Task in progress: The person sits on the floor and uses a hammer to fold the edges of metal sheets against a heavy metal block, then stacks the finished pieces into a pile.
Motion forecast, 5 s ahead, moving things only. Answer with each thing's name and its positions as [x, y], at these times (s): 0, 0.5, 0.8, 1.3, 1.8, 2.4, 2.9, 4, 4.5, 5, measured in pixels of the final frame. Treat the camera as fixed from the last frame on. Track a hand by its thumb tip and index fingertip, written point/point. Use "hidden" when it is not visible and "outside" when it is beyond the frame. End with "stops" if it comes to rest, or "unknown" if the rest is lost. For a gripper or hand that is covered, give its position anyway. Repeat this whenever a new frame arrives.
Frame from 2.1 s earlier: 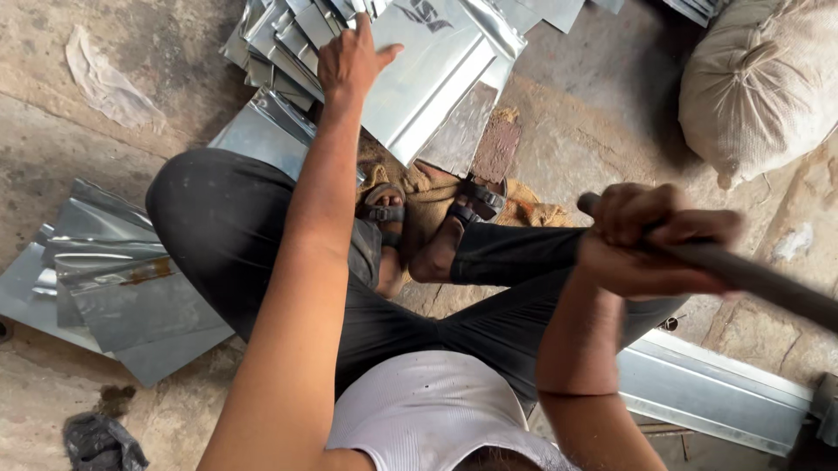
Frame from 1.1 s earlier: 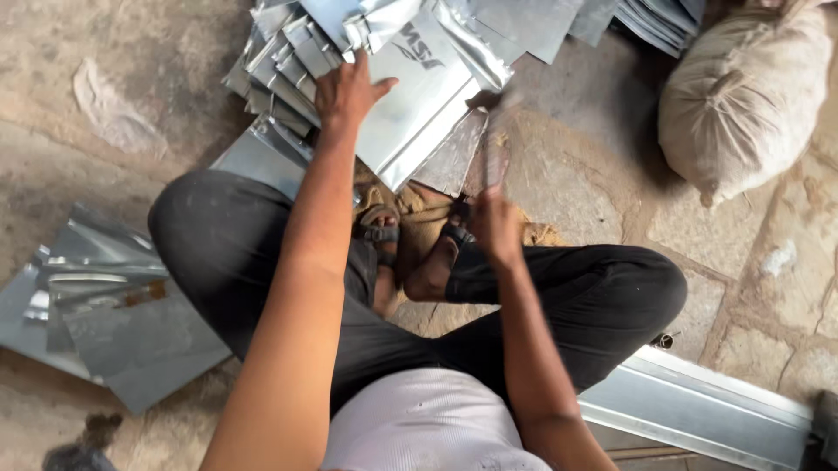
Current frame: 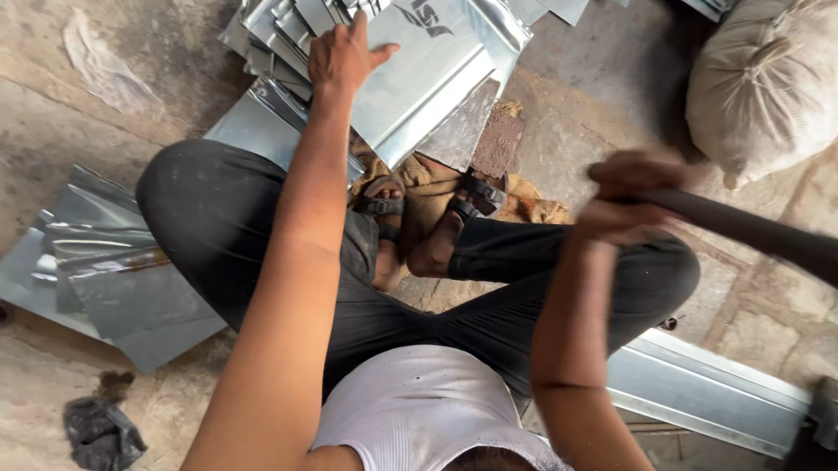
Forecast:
hammer: [753, 232] [759, 157] [505, 138] [776, 232] [726, 115] [566, 105] [505, 129] [621, 136] [647, 92] [636, 86]
metal sheet with JSW logo: [416, 72] [397, 87] [396, 73] [402, 80] [393, 81] [396, 92] [401, 84] [391, 101] [390, 96] [395, 94]
left hand: [389, 49]/[353, 17] [378, 67]/[343, 41] [373, 58]/[340, 32] [379, 63]/[342, 51] [371, 64]/[338, 47] [378, 84]/[344, 47] [380, 106]/[367, 21] [426, 111]/[430, 77] [427, 98]/[430, 69] [426, 96]/[435, 66]
right hand: [664, 212]/[637, 172] [688, 187]/[640, 177] [509, 163]/[497, 176] [673, 220]/[640, 178] [667, 167]/[620, 163] [559, 170]/[532, 180] [500, 163]/[485, 180] [553, 166]/[534, 166] [575, 151]/[551, 157] [587, 151]/[560, 155]

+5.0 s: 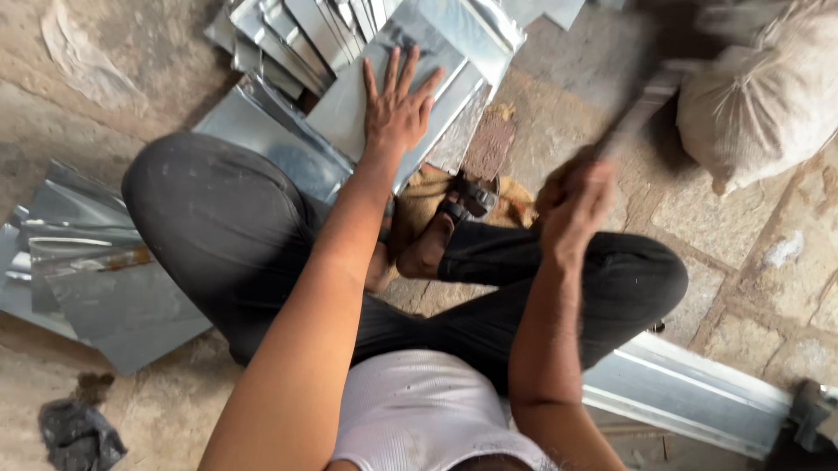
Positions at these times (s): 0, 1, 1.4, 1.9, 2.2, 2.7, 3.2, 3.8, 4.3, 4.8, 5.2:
hammer: [642, 105] [483, 126] [729, 196] [724, 160] [489, 150] [725, 213] [698, 150] [641, 188] [514, 119] [476, 144] [721, 232]
left hand: [428, 98]/[439, 69] [427, 86]/[436, 56] [426, 93]/[422, 64] [424, 97]/[426, 60] [419, 94]/[425, 59] [421, 95]/[423, 61] [421, 97]/[424, 61] [413, 94]/[421, 55] [409, 99]/[414, 57] [413, 88]/[416, 50] [416, 91]/[418, 53]
right hand: [589, 166]/[561, 168] [498, 161]/[487, 173] [595, 198]/[563, 192] [636, 215]/[595, 207] [496, 174]/[487, 193] [598, 212]/[563, 206] [608, 209]/[567, 198] [602, 218]/[567, 219] [512, 194]/[499, 214] [480, 190]/[476, 209] [634, 251]/[599, 227]

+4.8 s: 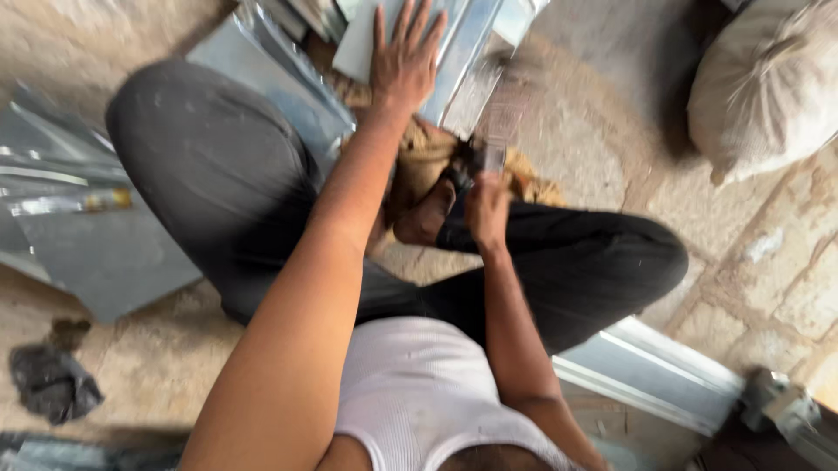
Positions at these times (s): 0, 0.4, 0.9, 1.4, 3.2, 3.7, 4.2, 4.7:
hammer: [498, 118] [760, 232] [580, 101] [495, 113] [505, 160] [523, 126] [504, 129] [485, 133]
metal sheet with JSW logo: [416, 37] [419, 43] [415, 35] [416, 36] [409, 48] [424, 29] [440, 37] [432, 52]
left hand: [435, 50]/[443, 7] [437, 53]/[444, 11] [437, 46]/[445, 4] [438, 46]/outside [439, 42]/outside [444, 33]/outside [437, 75]/[447, 34] [435, 207]/[429, 193]
right hand: [496, 167]/[489, 186] [668, 244]/[629, 216] [554, 188]/[527, 197] [507, 175]/[495, 190] [489, 214]/[480, 222] [492, 177]/[485, 193] [472, 181]/[472, 183] [450, 182]/[463, 174]

